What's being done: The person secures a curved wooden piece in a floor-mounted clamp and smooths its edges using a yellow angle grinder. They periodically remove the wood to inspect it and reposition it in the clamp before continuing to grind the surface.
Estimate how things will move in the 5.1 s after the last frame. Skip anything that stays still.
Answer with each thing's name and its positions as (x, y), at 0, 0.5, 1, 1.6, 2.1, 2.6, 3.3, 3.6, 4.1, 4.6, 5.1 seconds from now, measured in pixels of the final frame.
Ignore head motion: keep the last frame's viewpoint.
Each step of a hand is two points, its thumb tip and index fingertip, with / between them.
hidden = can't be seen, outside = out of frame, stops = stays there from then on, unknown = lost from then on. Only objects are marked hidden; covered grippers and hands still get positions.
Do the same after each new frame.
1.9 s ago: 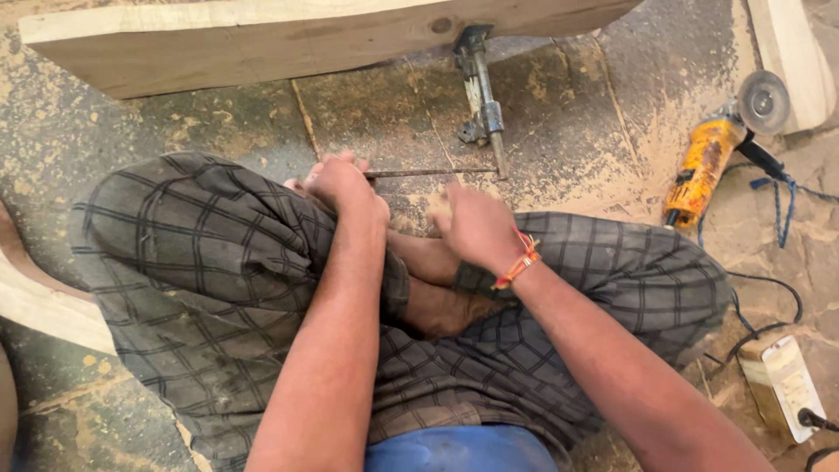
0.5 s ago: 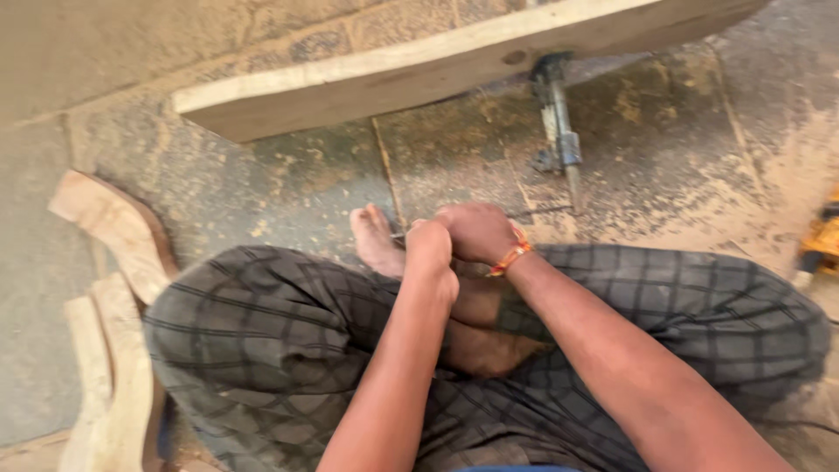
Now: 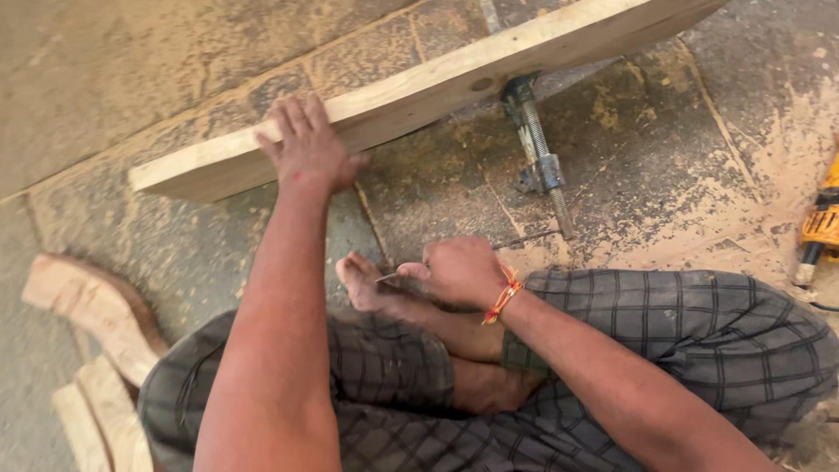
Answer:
yellow angle grinder: (825, 216) (825, 216) (825, 216) (825, 216) (825, 216) outside (802, 201) (770, 169) (468, 293) (275, 254) (232, 230)
flat metal file: (467, 257) (471, 265) (464, 271) (473, 223) (501, 221) stops
left hand: (370, 158)/(310, 92) (372, 176)/(312, 96) (369, 174)/(308, 99) (366, 158)/(308, 93) (479, 233)/(485, 180) (490, 241)/(480, 215) (465, 206)/(456, 168) (444, 210)/(432, 159) (438, 173)/(424, 144) (315, 168)/(301, 170) (303, 173)/(296, 171)
right hand: (401, 272)/(439, 269) (408, 266)/(445, 274) (412, 303)/(433, 276) (441, 222)/(445, 201) (810, 117)/outside (791, 201)/outside (754, 233)/(771, 238) (748, 218)/(766, 174) (592, 325)/(517, 245) (545, 216)/(562, 143) (475, 206)/(488, 147)

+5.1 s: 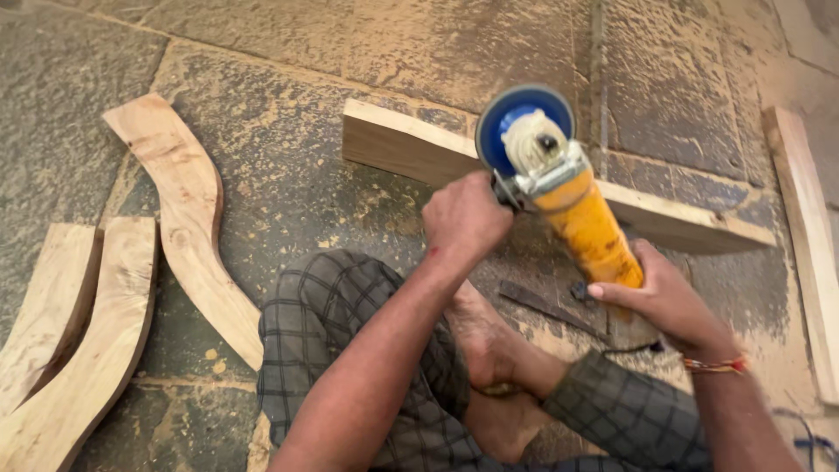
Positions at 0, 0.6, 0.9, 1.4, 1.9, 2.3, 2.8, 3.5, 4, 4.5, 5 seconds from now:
yellow angle grinder: (572, 210) (454, 163) (435, 151) (441, 153) (481, 167) (512, 184) (493, 173) (518, 185) (542, 194) (567, 207) (599, 220)
left hand: (510, 199)/(491, 194) (386, 168)/(384, 165) (362, 156)/(359, 157) (384, 167)/(357, 157) (419, 177)/(392, 153) (449, 188)/(426, 163) (431, 177)/(412, 148) (450, 188)/(429, 162) (470, 193)/(453, 169) (495, 203)/(479, 180) (530, 214)/(511, 192)
right hand: (597, 290)/(607, 258) (494, 197)/(487, 180) (478, 182)/(468, 175) (479, 183)/(471, 178) (507, 197)/(502, 181) (536, 211)/(527, 198) (518, 214)/(513, 194) (534, 213)/(525, 200) (552, 218)/(543, 206) (575, 232)/(569, 219) (607, 245)/(604, 233)

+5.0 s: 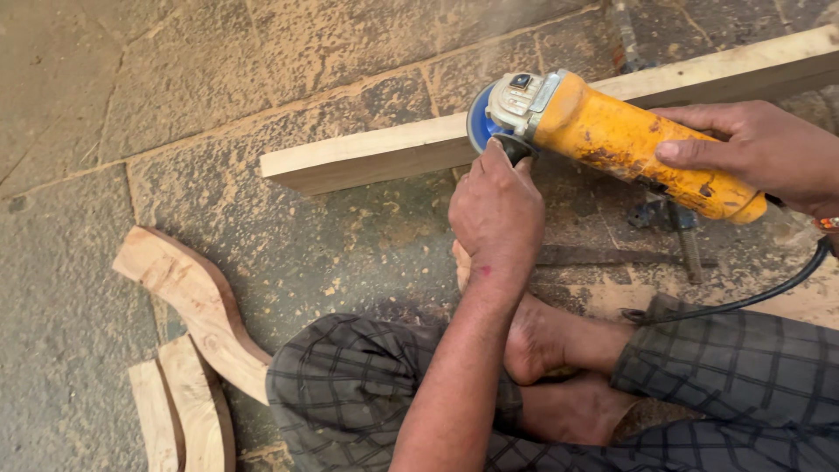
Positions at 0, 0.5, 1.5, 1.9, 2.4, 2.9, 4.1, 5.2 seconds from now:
yellow angle grinder: (619, 139) (690, 135) (456, 153) (497, 148) (568, 138) (650, 133) (823, 124) (458, 164)
left hand: (528, 164)/(494, 146) (605, 145)/(580, 141) (398, 181)/(362, 170) (431, 172)/(396, 160) (490, 164)/(454, 152) (563, 152)/(533, 144) (724, 121)/(696, 123) (394, 194)/(363, 173)
right hand: (655, 153)/(654, 126) (721, 190)/(733, 145) (460, 185)/(456, 133) (491, 177)/(491, 129) (557, 170)/(559, 109) (644, 167)/(654, 116) (812, 159)/(826, 112) (464, 194)/(459, 146)

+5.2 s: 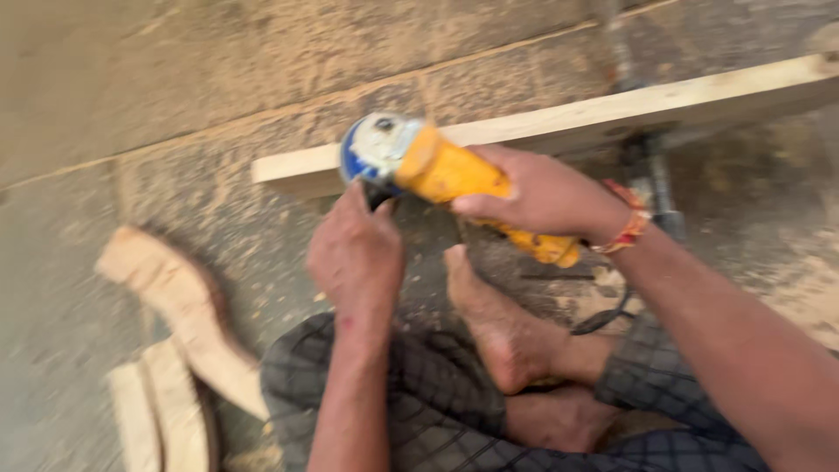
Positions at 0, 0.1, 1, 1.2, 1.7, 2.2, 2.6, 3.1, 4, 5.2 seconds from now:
yellow angle grinder: (452, 177) (468, 182) (683, 155) (747, 154) outside (788, 185) outside outside outside (835, 123)
left hand: (388, 204)/(358, 183) (403, 207)/(372, 191) (598, 174)/(568, 153) (654, 163)/(621, 145) (804, 139)/(792, 133) (696, 154)/(690, 119) (787, 97)/(778, 72) (799, 63)/(789, 44) (823, 48)/(810, 33) (757, 40)/(762, 30)
right hand: (457, 208)/(454, 159) (470, 210)/(470, 167) (687, 181)/(680, 140) (739, 178)/(745, 128) outside (820, 215)/(800, 164) outside outside/(832, 139) outside outside/(835, 126)

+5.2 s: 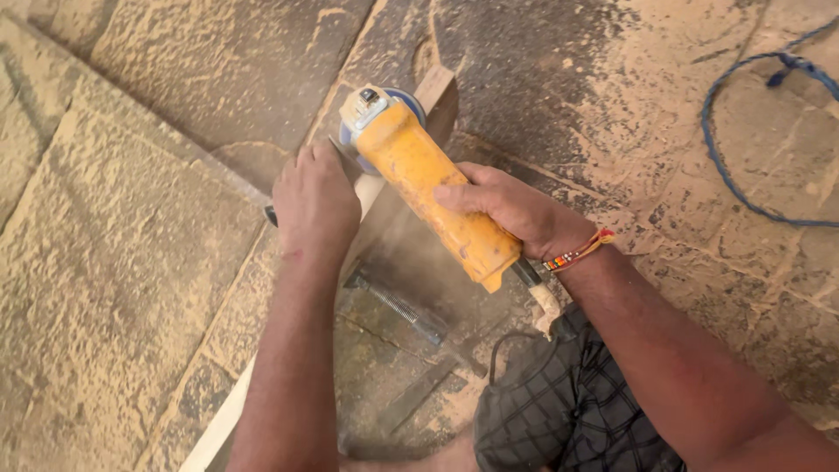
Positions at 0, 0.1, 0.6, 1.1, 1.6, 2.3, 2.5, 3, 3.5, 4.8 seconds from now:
yellow angle grinder: (426, 181) (423, 191) (463, 152) (431, 195) (410, 229) (418, 216) (426, 205) (392, 251) (376, 284) (342, 351)
left hand: (330, 174)/(331, 161) (329, 184)/(328, 173) (373, 132)/(368, 124) (342, 183)/(339, 171) (325, 224)/(316, 206) (333, 208)/(330, 194) (338, 191)/(335, 183) (309, 252)/(302, 236) (293, 291)/(285, 269) (269, 358)/(258, 341)
right hand: (441, 192)/(422, 192) (439, 204)/(419, 200) (478, 163)/(461, 163) (443, 213)/(429, 206) (420, 251)/(413, 237) (431, 237)/(419, 225) (437, 222)/(424, 219) (401, 275)/(394, 259) (387, 311)/(379, 293) (350, 386)/(346, 362)

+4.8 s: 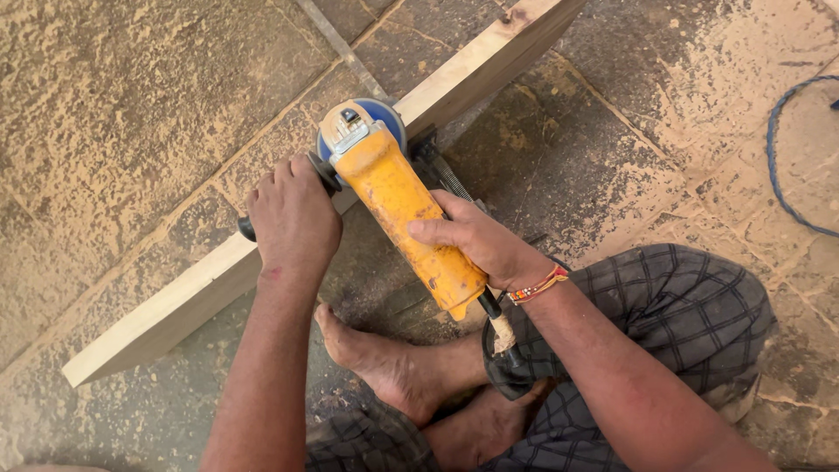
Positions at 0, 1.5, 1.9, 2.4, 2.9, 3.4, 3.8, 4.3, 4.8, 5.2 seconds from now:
yellow angle grinder: (397, 205) (312, 281) (281, 301) (238, 337) (145, 406) (215, 336) (177, 340) (211, 312) (265, 276) (297, 254)
left hand: (313, 193)/(305, 172) (221, 287)/(214, 272) (197, 313)/(186, 299) (152, 357)/(140, 349) (72, 446)/(52, 443) (148, 382)/(135, 376) (119, 397)/(97, 397) (147, 375)/(130, 374) (191, 332)/(179, 332) (235, 310)/(209, 306)
right hand: (414, 226)/(400, 215) (320, 303)/(315, 287) (290, 325)/(285, 306) (244, 360)/(247, 336) (140, 443)/(169, 403) (212, 370)/(227, 314) (161, 349)/(195, 319) (196, 320)/(219, 292) (264, 276)/(274, 257) (285, 262)/(298, 240)

